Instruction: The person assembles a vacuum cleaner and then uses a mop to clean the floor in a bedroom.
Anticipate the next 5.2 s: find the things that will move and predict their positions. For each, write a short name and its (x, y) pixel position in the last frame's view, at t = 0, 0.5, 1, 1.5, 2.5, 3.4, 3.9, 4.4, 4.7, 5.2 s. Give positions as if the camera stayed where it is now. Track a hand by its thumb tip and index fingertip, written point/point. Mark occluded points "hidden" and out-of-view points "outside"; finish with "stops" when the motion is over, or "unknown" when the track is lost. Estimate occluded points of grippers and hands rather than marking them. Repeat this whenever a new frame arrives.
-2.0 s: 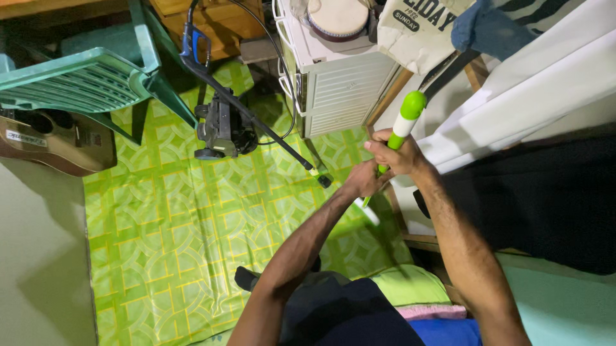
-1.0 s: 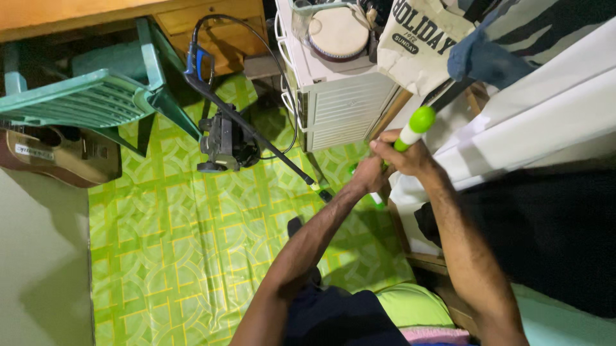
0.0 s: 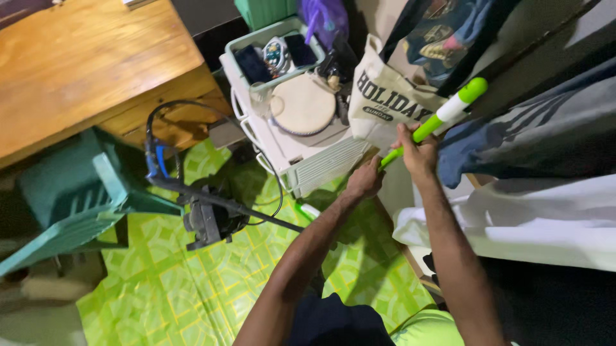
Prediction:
green and white broom: (386, 161) (387, 157) (394, 161) (384, 185) (325, 269) stops
black and blue cleaner wand with hose: (210, 199) (210, 199) (210, 199) (210, 199) (210, 199) (218, 236) (215, 247) (219, 266) (226, 292) outside
black wheeled cleaner body: (215, 217) (215, 217) (215, 217) (215, 217) (215, 217) (220, 254) (216, 250) (209, 252) stops
left hand: (384, 174)/(379, 162) (379, 173)/(373, 151) (371, 181)/(366, 169) (323, 217)/(319, 213) (240, 289)/(227, 289) (229, 286)/(217, 272) (220, 290)/(203, 281) (245, 308)/(267, 300) (236, 330)/(249, 311) outside
right hand: (400, 127)/(403, 136) (392, 142)/(399, 139) (393, 159)/(401, 163) (327, 204)/(329, 198) (246, 258)/(243, 242) (244, 260)/(245, 253) (232, 277)/(237, 271) (233, 309)/(234, 302) (230, 345)/(231, 338) outside

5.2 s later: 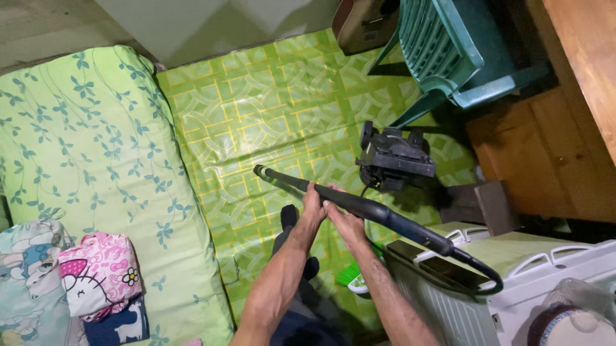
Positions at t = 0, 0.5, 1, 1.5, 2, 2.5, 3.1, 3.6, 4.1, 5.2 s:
black and blue cleaner wand with hose: (354, 204) (315, 162) (298, 120) (307, 58) (322, 34) (366, 13) (392, 11) (350, 26) (298, 52) (191, 96)
left hand: (312, 179)/(324, 182) (297, 149)/(306, 154) (294, 118)/(296, 123) (305, 70)/(295, 78) (343, 50)/(310, 62) (384, 32)/(361, 36) (411, 29)/(387, 31) (364, 49)/(355, 50) (317, 73)/(311, 73) (225, 112)/(220, 113)
right hand: (328, 206)/(333, 190) (327, 188)/(331, 154) (318, 158)/(323, 157) (322, 97)/(321, 95) (338, 72)/(336, 71) (373, 54)/(374, 55) (396, 53)/(400, 54) (361, 69)/(361, 68) (315, 88)/(317, 86) (227, 132)/(230, 123)

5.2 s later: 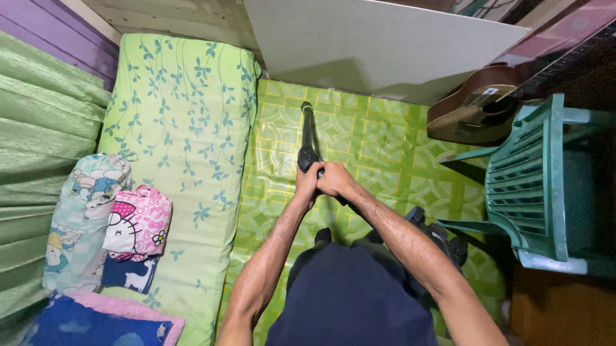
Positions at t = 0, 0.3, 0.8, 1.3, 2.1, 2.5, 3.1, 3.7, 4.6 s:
black and blue cleaner wand with hose: (308, 153) (316, 155) (374, 157) (435, 167) (496, 196) (505, 207) (463, 204) (385, 194) (293, 187)
left hand: (321, 164)/(315, 160) (330, 158)/(326, 156) (394, 165)/(376, 157) (459, 181)/(433, 166) (521, 214)/(494, 196) (528, 224)/(504, 206) (476, 217)/(469, 216) (396, 205)/(393, 205) (305, 194)/(301, 191)
right hand: (315, 184)/(320, 174) (329, 185)/(332, 176) (382, 186)/(386, 182) (439, 199)/(438, 194) (501, 228)/(500, 225) (508, 238)/(512, 237) (464, 236)/(463, 229) (387, 225)/(390, 217) (303, 217)/(311, 209)

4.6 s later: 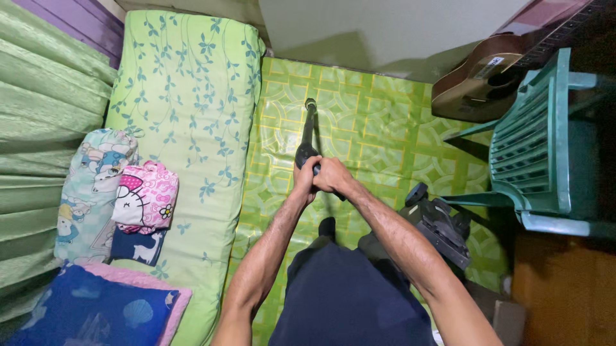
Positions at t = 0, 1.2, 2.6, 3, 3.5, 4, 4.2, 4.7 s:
black and blue cleaner wand with hose: (306, 150) (428, 174) (501, 203) (459, 196) (363, 193) (296, 181) (273, 179) (245, 184)
left hand: (318, 157)/(314, 154) (451, 186)/(431, 175) (515, 217)/(498, 206) (473, 210)/(466, 208) (373, 204)/(370, 204) (305, 191)/(303, 189) (283, 187)/(279, 184) (257, 189)/(249, 184)
right hand: (315, 179)/(323, 173) (432, 204)/(434, 198) (503, 233)/(507, 230) (456, 227)/(458, 221) (360, 223)/(368, 218) (299, 211)/(309, 205) (276, 208)/(288, 202) (254, 213)/(264, 206)

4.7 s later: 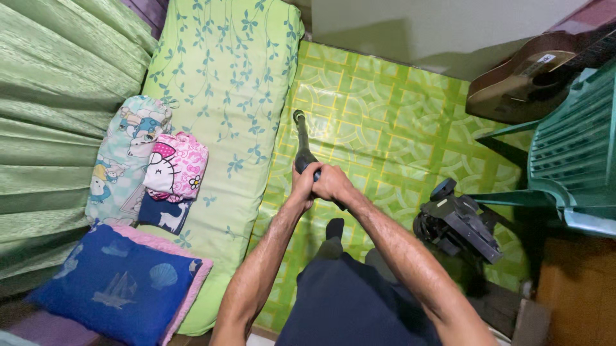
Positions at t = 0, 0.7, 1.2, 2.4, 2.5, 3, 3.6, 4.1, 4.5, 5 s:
black and blue cleaner wand with hose: (305, 157) (381, 166) (448, 180) (563, 212) (562, 210) (553, 201) (500, 167) (483, 150) (497, 142) (518, 139)
left hand: (319, 163)/(309, 158) (401, 174)/(384, 169) (473, 193)/(451, 179) (596, 234)/(552, 207) (594, 234)/(550, 206) (570, 218)/(552, 207) (507, 187)/(498, 171) (486, 164)/(482, 164) (499, 154)/(496, 159) (517, 151)/(516, 158)
right hand: (312, 187)/(320, 181) (388, 196)/(391, 190) (452, 211)/(451, 202) (556, 237)/(558, 241) (558, 237)/(562, 240) (552, 231)/(554, 230) (484, 195)/(489, 197) (464, 171)/(469, 174) (479, 163)/(486, 165) (500, 157)/(507, 161)

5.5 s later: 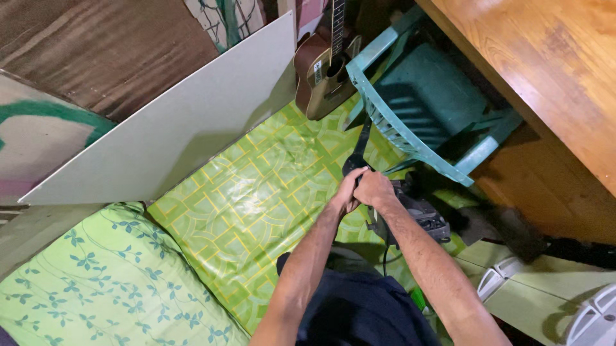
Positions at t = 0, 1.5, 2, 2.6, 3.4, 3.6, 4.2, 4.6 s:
black and blue cleaner wand with hose: (355, 161) (328, 228) (350, 210) (374, 187) (360, 198) (349, 209) (302, 239) (284, 256)
left hand: (364, 168)/(370, 171) (333, 235)/(343, 245) (355, 217)/(364, 227) (378, 195)/(384, 205) (363, 206)/(370, 215) (350, 218)/(357, 227) (306, 245)/(312, 254) (290, 263)/(299, 268)
right hand: (360, 189)/(366, 182) (323, 258)/(332, 249) (347, 239)/(356, 230) (371, 215)/(379, 208) (355, 227)/(364, 219) (341, 240)/(350, 231) (293, 274)/(303, 262) (278, 294)/(288, 282)

